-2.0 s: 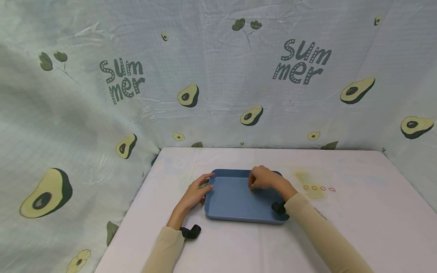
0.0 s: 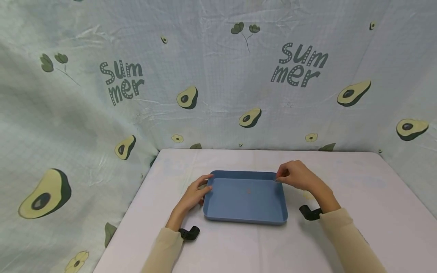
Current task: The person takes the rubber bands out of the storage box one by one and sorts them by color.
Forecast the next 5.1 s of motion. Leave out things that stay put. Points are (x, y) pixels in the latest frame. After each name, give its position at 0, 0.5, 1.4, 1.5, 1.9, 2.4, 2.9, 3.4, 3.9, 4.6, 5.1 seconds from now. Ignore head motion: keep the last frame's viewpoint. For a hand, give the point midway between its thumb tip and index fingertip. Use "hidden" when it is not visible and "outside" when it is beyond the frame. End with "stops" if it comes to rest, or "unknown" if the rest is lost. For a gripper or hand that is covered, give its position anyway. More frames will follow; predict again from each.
orange rubber band: (277, 183) (301, 183) (333, 197) (334, 198) (333, 199) (333, 199) (333, 199) (334, 199) (333, 196) (333, 193) hidden
right hand: (274, 180) (297, 180) (330, 195) (332, 196) (331, 198) (331, 198) (332, 198) (332, 198) (332, 195) (332, 190) (322, 187)

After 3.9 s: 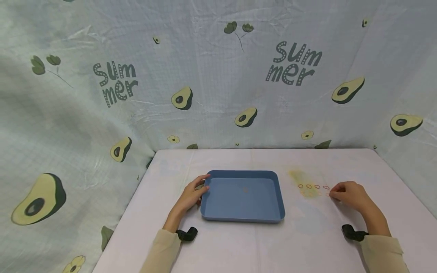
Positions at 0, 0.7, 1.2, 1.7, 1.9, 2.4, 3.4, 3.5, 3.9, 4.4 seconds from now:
orange rubber band: (246, 191) (246, 191) (246, 191) (246, 191) (246, 191) (246, 191) (246, 191) (246, 191) (246, 190) (261, 188)
right hand: (329, 194) (328, 189) (318, 186) (289, 179) (274, 180) (249, 184) (241, 189) (241, 188) (242, 189) (246, 185)

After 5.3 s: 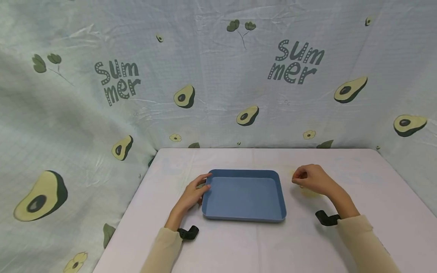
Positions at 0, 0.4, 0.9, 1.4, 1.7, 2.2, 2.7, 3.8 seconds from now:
orange rubber band: (293, 184) (316, 187) (336, 194) (340, 197) stops
right hand: (289, 181) (314, 185) (336, 192) (340, 197) stops

